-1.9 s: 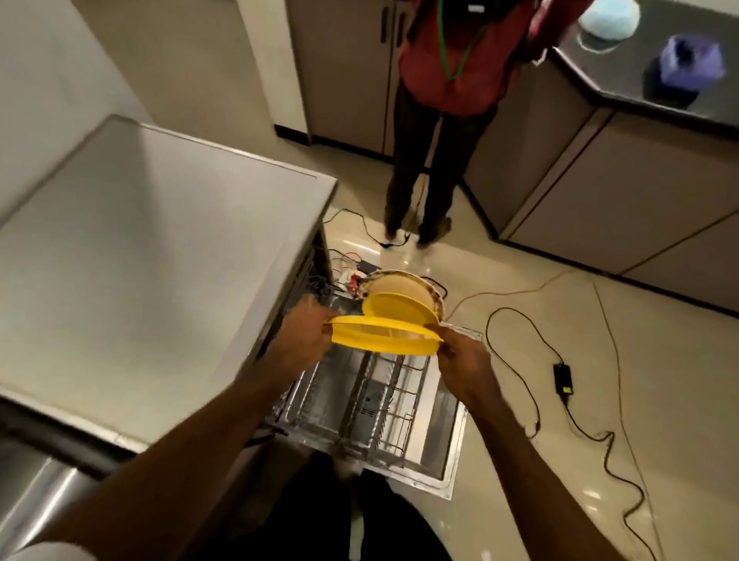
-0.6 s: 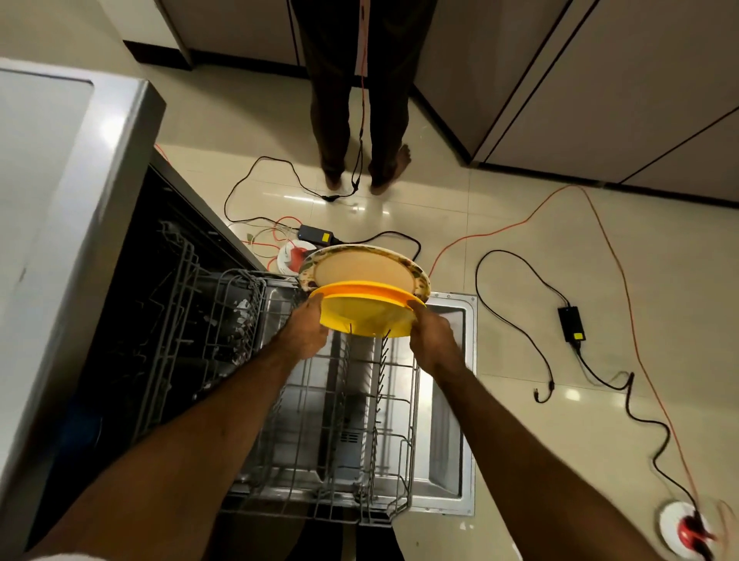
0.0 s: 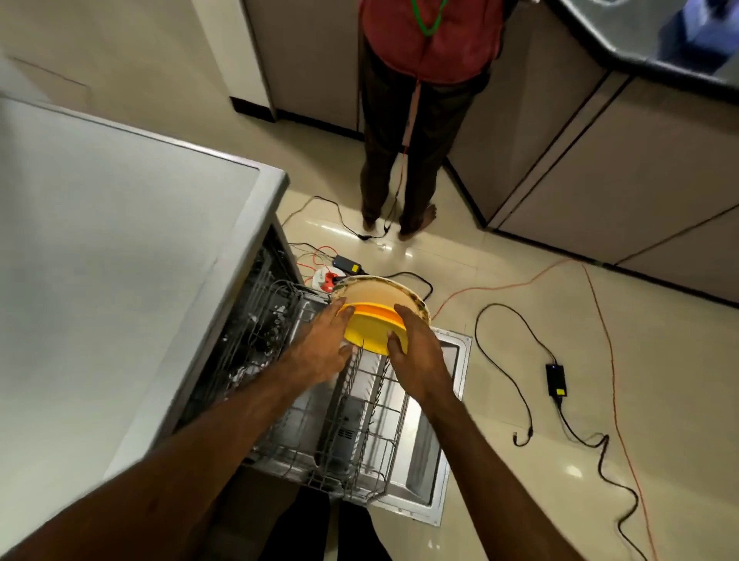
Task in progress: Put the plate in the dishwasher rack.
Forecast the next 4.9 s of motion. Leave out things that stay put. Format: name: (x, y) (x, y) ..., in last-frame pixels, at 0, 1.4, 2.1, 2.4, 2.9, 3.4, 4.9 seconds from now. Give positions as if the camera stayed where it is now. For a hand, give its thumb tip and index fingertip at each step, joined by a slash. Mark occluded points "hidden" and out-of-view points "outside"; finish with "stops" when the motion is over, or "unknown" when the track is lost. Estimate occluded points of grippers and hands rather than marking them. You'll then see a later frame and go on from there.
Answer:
right hand: (392, 336)/(399, 307) outside unknown

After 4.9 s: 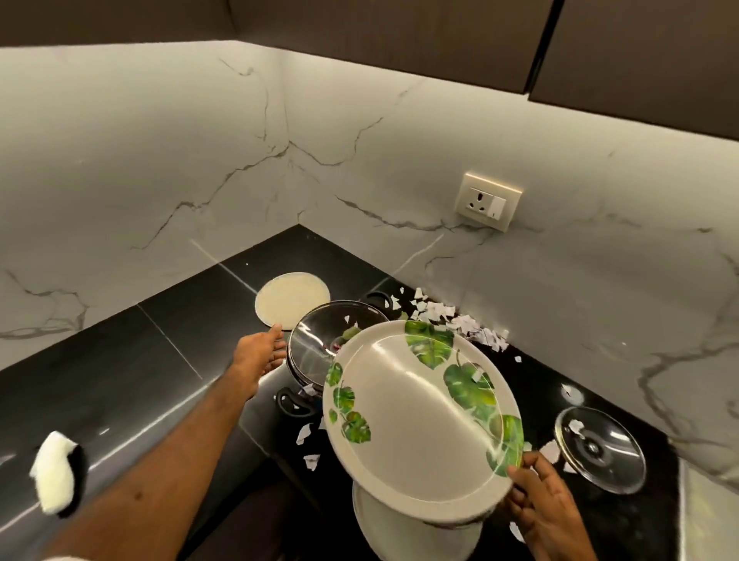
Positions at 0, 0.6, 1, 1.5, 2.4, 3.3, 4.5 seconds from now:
white plate with green leaf print: (423, 420) (429, 464) outside outside outside outside outside
left hand: (279, 325)/(285, 338) (360, 404)/(361, 395) outside/(471, 550) outside outside outside unknown
right hand: (502, 469)/(514, 469) outside outside unknown

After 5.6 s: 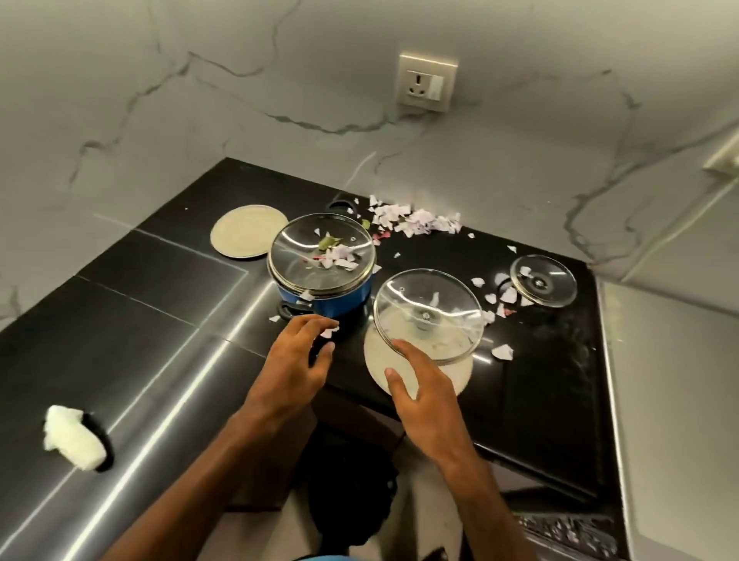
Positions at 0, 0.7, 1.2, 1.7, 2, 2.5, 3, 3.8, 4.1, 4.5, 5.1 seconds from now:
small beige plate: (248, 231) (248, 231) (248, 231) (240, 238) (211, 199) (387, 269) (620, 486) outside outside outside outside
left hand: (333, 347)/(338, 322) (263, 302)/(263, 281) (254, 271)/(255, 258) (253, 260)/(254, 251) (220, 228)/(217, 219) (360, 344)/(372, 309) (566, 415)/(575, 392) outside outside outside outside
right hand: (389, 368)/(394, 336) (325, 305)/(322, 276) (301, 276)/(304, 252) (294, 273)/(298, 249) (287, 264)/(291, 240) (437, 268)/(436, 261) (726, 516)/(716, 494) outside outside outside outside

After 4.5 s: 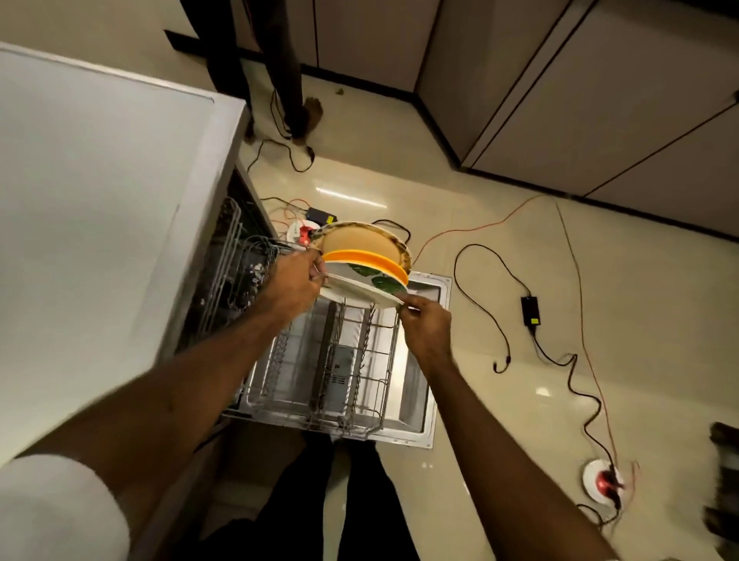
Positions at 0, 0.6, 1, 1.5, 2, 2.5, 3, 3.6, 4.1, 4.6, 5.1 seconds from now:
left hand: (323, 279)/(324, 275) (328, 290)/(329, 289) (339, 309)/(339, 286) (346, 310)/(341, 272) (180, 503)/(120, 446) outside outside outside outside outside unknown
right hand: (398, 305)/(396, 294) (387, 304)/(384, 295) (379, 307)/(381, 291) (361, 293)/(361, 266) (171, 473)/(150, 406) outside outside outside outside outside outside

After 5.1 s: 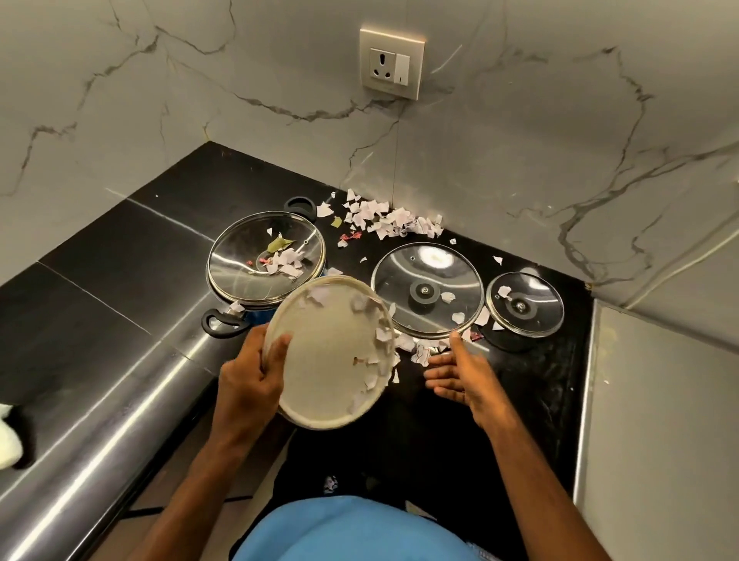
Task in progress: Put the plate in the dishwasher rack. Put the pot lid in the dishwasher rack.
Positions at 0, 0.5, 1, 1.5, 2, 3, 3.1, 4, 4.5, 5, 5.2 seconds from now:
medium beige plate: (329, 352) (333, 334) (412, 533) outside outside outside outside outside stops
left hand: (285, 339)/(285, 331) (289, 314)/(286, 299) (374, 468)/(378, 469) outside outside outside outside outside outside/(489, 545) (377, 442)/(388, 412) (404, 380)/(395, 360)
right hand: (455, 333)/(430, 364) (452, 385)/(427, 402) outside outside outside outside outside outside outside (448, 489)/(462, 458) (471, 472)/(482, 444)

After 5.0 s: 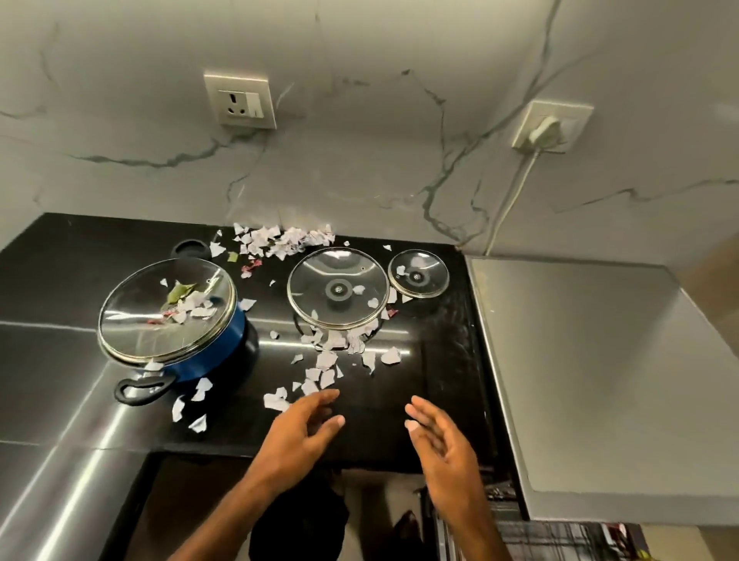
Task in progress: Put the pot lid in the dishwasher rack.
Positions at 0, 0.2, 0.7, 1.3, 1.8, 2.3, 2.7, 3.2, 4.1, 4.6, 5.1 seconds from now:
large glass pot lid: (338, 288) (338, 288) (333, 291) (358, 315) (470, 455) outside outside outside (548, 513) (653, 550) hidden
left hand: (342, 424)/(342, 395) (346, 365)/(333, 353) (340, 321)/(338, 322) (332, 353)/(335, 350) (416, 472)/(426, 468) outside outside outside (537, 517)/(531, 515) outside outside/(650, 550)
right hand: (411, 430)/(413, 402) (424, 409)/(423, 384) (443, 367)/(437, 348) (463, 398)/(453, 383) (527, 531)/(525, 506) outside outside outside outside outside outside

